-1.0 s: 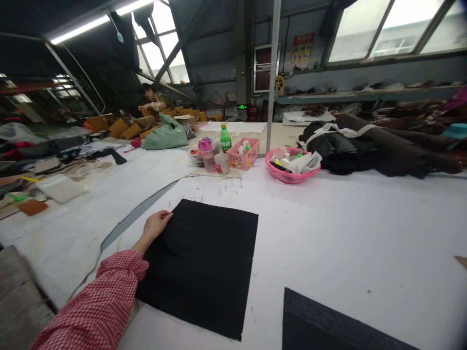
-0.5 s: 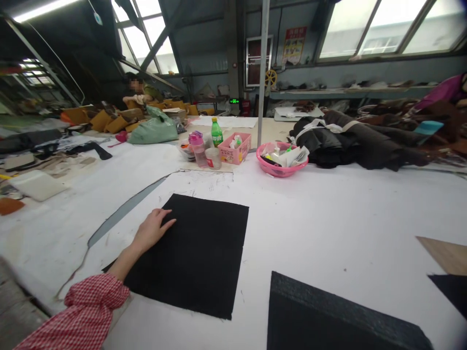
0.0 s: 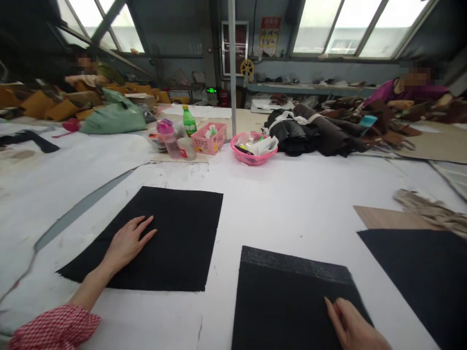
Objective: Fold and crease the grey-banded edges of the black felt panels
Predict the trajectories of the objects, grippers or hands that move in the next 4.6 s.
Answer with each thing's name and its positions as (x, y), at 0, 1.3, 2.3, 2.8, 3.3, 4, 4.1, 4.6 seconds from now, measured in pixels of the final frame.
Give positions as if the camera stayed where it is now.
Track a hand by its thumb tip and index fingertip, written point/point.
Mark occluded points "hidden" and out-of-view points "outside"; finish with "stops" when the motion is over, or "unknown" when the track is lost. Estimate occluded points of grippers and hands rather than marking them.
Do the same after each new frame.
black felt panel with grey band: (296, 303) (306, 335) hidden hidden (294, 315) (290, 330) (289, 331) (295, 332)
left hand: (154, 230)/(152, 218) (253, 346)/(260, 323) unknown
right hand: (333, 307)/(343, 322) (266, 284)/(266, 286) unknown

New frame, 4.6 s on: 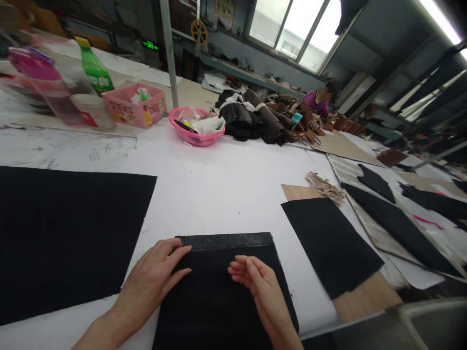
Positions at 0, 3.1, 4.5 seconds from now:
right hand: (248, 258)/(236, 259) (192, 254)/(192, 253) (191, 253)/(190, 252)

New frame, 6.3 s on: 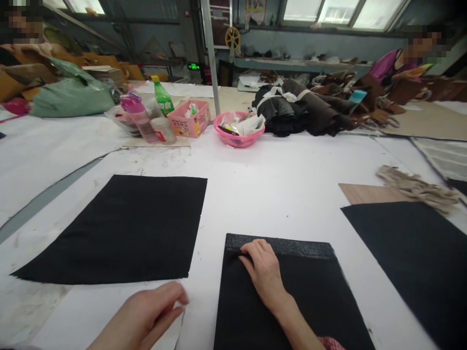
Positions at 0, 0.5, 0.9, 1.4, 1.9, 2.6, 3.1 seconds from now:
right hand: (244, 254)/(242, 255) (243, 255)/(242, 253) (242, 255)/(242, 254) (244, 253)/(242, 249) (239, 263)/(235, 261) (239, 271)/(234, 268) (241, 261)/(237, 262)

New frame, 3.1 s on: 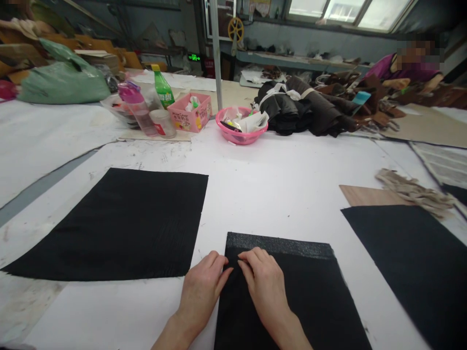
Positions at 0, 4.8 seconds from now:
black felt panel with grey band: (286, 294) outside

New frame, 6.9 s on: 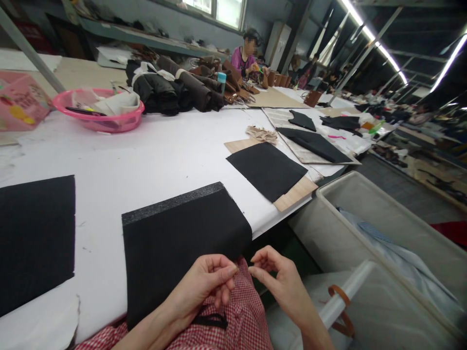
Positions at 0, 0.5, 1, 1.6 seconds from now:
left hand: (238, 266)/(233, 279) (232, 257)/(231, 273) (236, 267)/(233, 278) (230, 259)/(225, 279)
right hand: (249, 267)/(252, 266) (241, 268)/(242, 270) stops

